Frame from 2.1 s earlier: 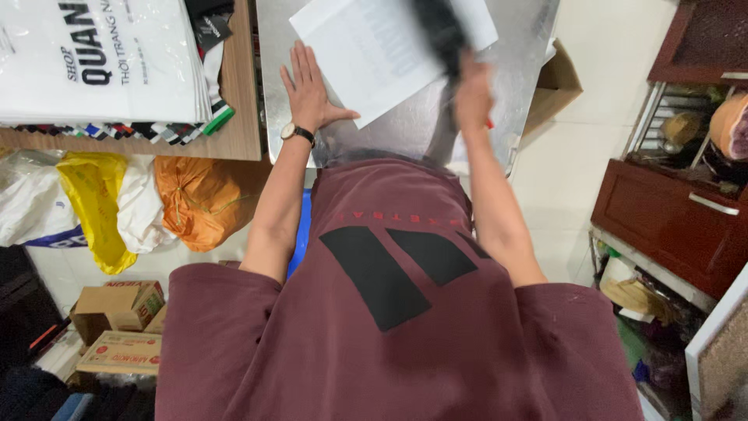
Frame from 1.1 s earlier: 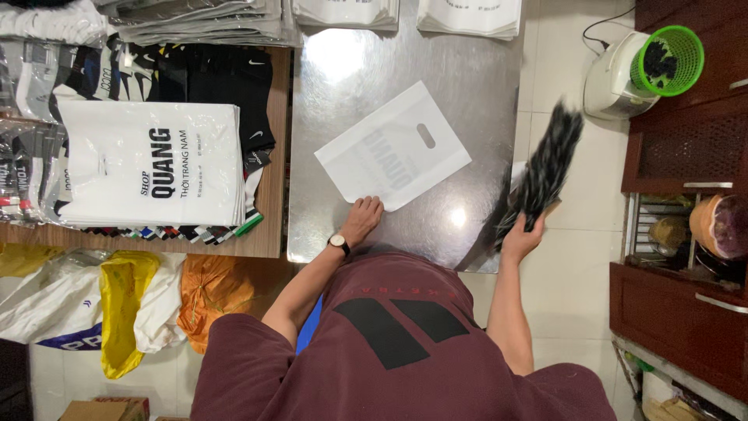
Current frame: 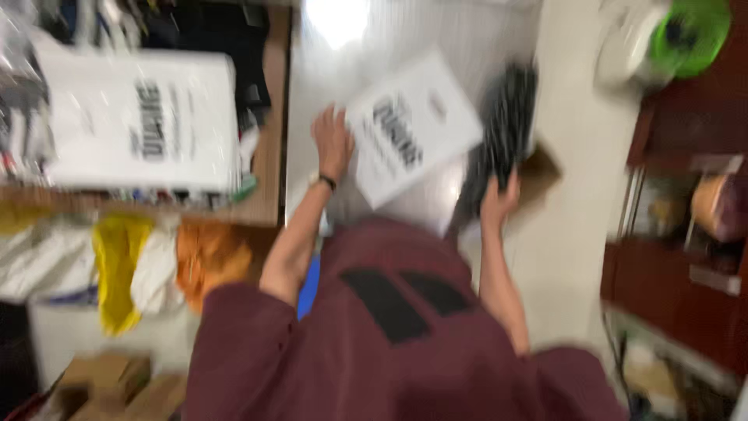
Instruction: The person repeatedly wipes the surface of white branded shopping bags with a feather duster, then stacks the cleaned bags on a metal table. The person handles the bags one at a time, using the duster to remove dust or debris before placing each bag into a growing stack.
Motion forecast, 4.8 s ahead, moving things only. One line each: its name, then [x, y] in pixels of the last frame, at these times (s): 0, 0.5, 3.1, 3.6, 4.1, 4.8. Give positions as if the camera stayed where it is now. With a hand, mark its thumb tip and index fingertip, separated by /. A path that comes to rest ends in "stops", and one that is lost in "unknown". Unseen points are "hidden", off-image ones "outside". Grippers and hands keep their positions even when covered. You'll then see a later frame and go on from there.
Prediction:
black feather duster with red handle: [510, 131] [448, 127] [409, 158] [401, 169] [487, 155] [391, 106]
left hand: [354, 131]/[342, 103] [379, 185]/[341, 124] unknown
right hand: [494, 175]/[512, 160] [461, 156]/[460, 129] [432, 192]/[419, 171] [435, 206]/[421, 185] [477, 191]/[490, 173] [436, 153]/[432, 129]

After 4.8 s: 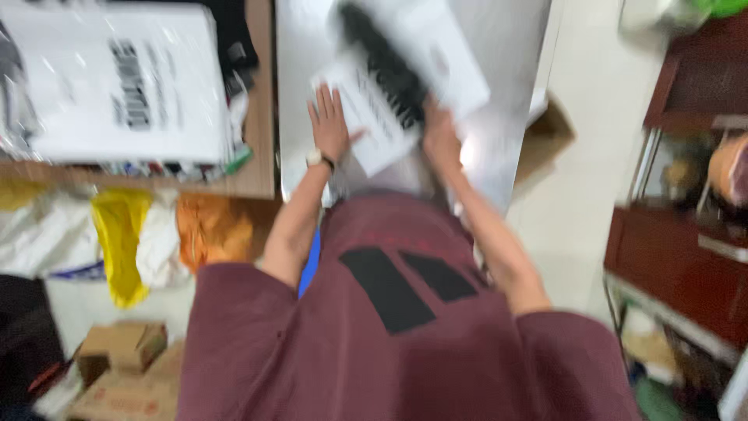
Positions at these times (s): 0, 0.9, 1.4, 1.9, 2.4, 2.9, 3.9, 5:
black feather duster with red handle: [388, 72] [475, 5] outside outside outside outside outside [408, 109]
left hand: [373, 127]/[336, 77] [372, 148]/[334, 75] [354, 107]/[328, 68] [361, 114]/[320, 74] [375, 152]/[357, 114] [363, 193]/[366, 165] [361, 193]/[363, 168] [369, 161]/[344, 130]
right hand: [435, 124]/[432, 97] [493, 71]/[509, 31] [331, 100]/[328, 65] [385, 55]/[385, 18] [386, 127]/[388, 90] [384, 188]/[373, 164] [454, 137]/[459, 111] [460, 158]/[451, 133]

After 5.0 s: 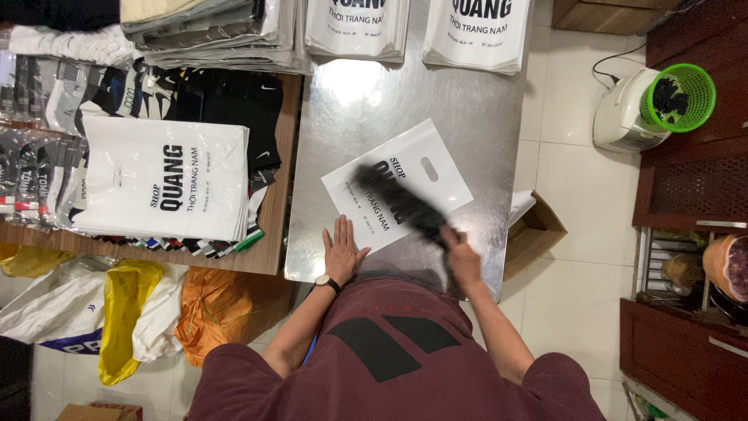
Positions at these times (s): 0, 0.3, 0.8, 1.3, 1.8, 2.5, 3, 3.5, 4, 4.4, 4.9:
black feather duster with red handle: [406, 205] [438, 178] [387, 187] [368, 243] [379, 214] [375, 238] [397, 195] [374, 245] [376, 250] [380, 231] [393, 207]
left hand: [369, 248]/[348, 220] [353, 193]/[342, 182] [422, 169]/[406, 161] [425, 168]/[406, 167] [427, 166]/[407, 167] [427, 168]/[407, 168] [426, 170]/[407, 166] [425, 171]/[406, 167] [427, 170]/[408, 162] [427, 170]/[407, 168] [428, 171]/[411, 163]
right hand: [453, 248]/[444, 226] [467, 230]/[474, 209] [420, 235]/[418, 208] [415, 256]/[403, 233] [407, 244]/[400, 220] [417, 263]/[413, 239] [421, 248]/[424, 226] [416, 267]/[415, 248] [416, 268]/[414, 247] [417, 261]/[416, 240] [417, 257]/[422, 235]

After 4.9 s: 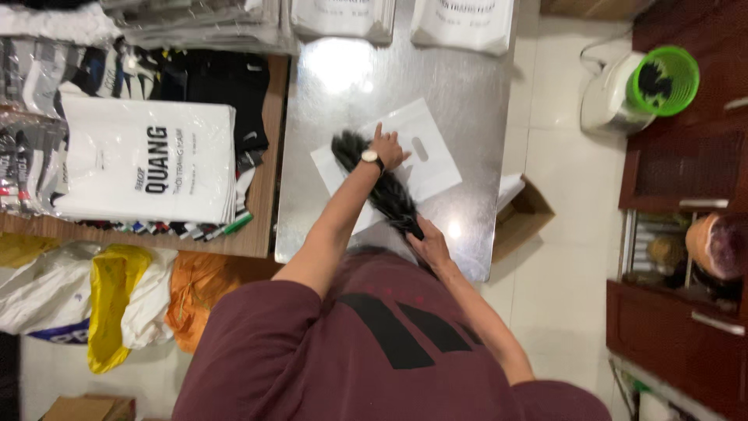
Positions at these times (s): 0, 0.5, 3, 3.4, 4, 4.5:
black feather duster with red handle: [383, 189] [400, 181] [300, 147] [362, 135] [460, 167] [444, 217]
white SHOP QUANG shopping bag: [388, 164] [383, 160] [383, 160] [383, 160] [384, 168] [339, 193]
right hand: [408, 239]/[412, 217] [413, 236]/[423, 215] [299, 148]/[291, 123] [360, 137]/[366, 115] [465, 225]/[476, 211] [434, 236]/[444, 211]

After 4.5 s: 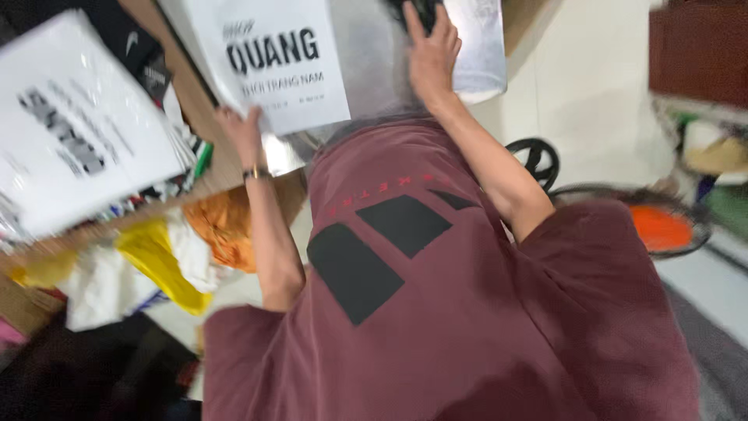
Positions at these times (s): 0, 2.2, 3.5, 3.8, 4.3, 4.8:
black feather duster with red handle: [418, 14] outside stops
white SHOP QUANG shopping bag: [271, 53] outside outside stops
left hand: [257, 97]/[227, 89] outside [307, 228]/[308, 231] [309, 243]/[310, 246] [304, 245]/[304, 248] [299, 251]/[298, 255]

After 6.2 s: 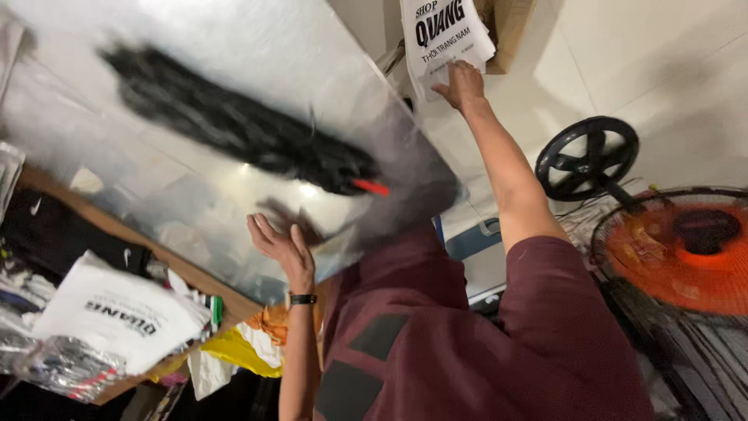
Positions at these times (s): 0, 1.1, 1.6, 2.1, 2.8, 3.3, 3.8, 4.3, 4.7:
black feather duster with red handle: [240, 126] [240, 126] [228, 119] [331, 35] [250, 130] [287, 50] [342, 6] [239, 64] outside
white SHOP QUANG shopping bag: [444, 37] [484, 61] [180, 229] [210, 149] [237, 140] [235, 156] [242, 144] [230, 135] [234, 120]
left hand: [294, 229]/[258, 221] [279, 197]/[273, 169] [191, 260]/[177, 246] [274, 145]/[247, 126] [291, 180]/[229, 180] [294, 178]/[217, 190] [311, 177]/[228, 182] [309, 176]/[232, 175] [311, 178]/[243, 174]
right hand: [423, 85]/[446, 55] [517, 46]/[518, 14] [289, 188]/[272, 150] [355, 85]/[369, 53] [332, 116]/[293, 101] [316, 81]/[287, 52] [387, 71]/[368, 39] [264, 97]/[235, 63] [346, 40]/outside

